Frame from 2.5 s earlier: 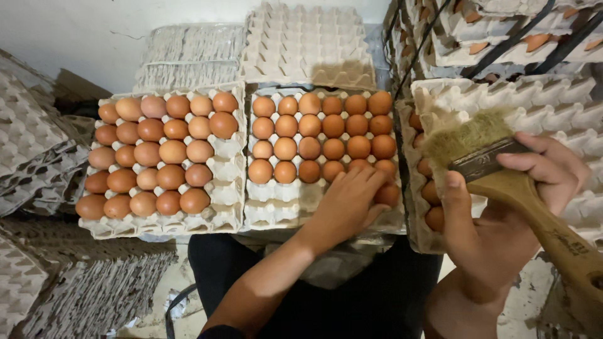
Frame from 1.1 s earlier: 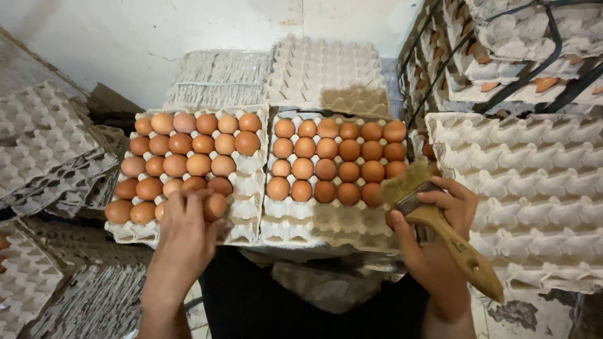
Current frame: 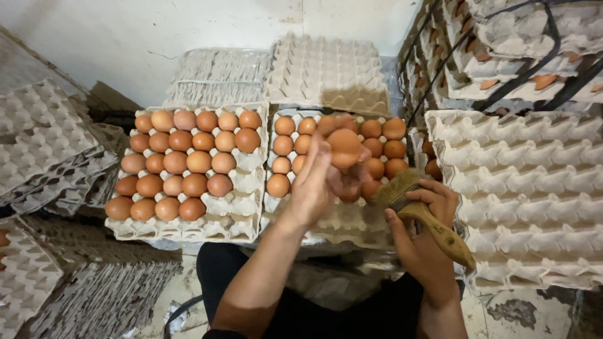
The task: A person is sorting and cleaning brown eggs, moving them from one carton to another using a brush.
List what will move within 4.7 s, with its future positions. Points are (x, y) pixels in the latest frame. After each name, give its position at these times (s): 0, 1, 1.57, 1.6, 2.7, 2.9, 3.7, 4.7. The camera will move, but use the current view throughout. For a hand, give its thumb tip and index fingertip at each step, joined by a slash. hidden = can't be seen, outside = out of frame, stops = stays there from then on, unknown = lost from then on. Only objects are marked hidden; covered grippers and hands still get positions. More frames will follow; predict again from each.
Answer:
wooden-handled paintbrush: (419, 212) (431, 215) (434, 203) (431, 211) (470, 205) (463, 198) (481, 210) (437, 213)
brown egg: (343, 149) (361, 176) hidden hidden (371, 180) (376, 181) (379, 216) (379, 217)
left hand: (324, 148)/(317, 132) (357, 176)/(369, 165) (350, 166)/(370, 159) (348, 164)/(370, 157) (375, 197)/(372, 166) (380, 198)/(375, 165) (375, 229)/(377, 208) (260, 137)/(239, 132)
right hand: (392, 210)/(406, 207) (383, 206)/(406, 196) (381, 206)/(403, 186) (379, 209)/(400, 189) (422, 192)/(456, 181) (420, 177)/(453, 172) (434, 192)/(468, 184) (403, 208)/(426, 197)

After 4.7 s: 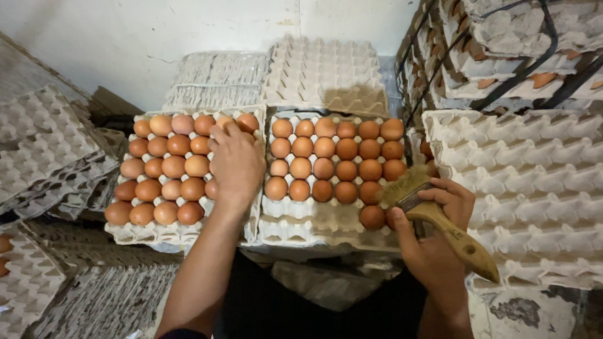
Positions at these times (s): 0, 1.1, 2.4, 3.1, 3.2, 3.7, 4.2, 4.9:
wooden-handled paintbrush: (433, 214) (441, 213) (474, 206) (442, 208) (438, 229) (442, 219) (439, 218) (487, 225)
brown egg: (245, 142) (348, 154) (377, 188) (365, 182) (365, 181) (363, 173) (368, 184) (350, 210)
left hand: (258, 138)/(237, 134) (321, 144)/(367, 134) (386, 206)/(382, 168) (348, 162)/(376, 162) (351, 168)/(373, 160) (347, 162)/(373, 162) (359, 172)/(382, 191) (350, 231)/(354, 201)
right hand: (399, 208)/(422, 198) (407, 206)/(429, 194) (431, 180)/(465, 178) (393, 192)/(424, 180) (377, 232)/(401, 203) (388, 219)/(412, 193) (393, 210)/(421, 197) (439, 205)/(478, 199)

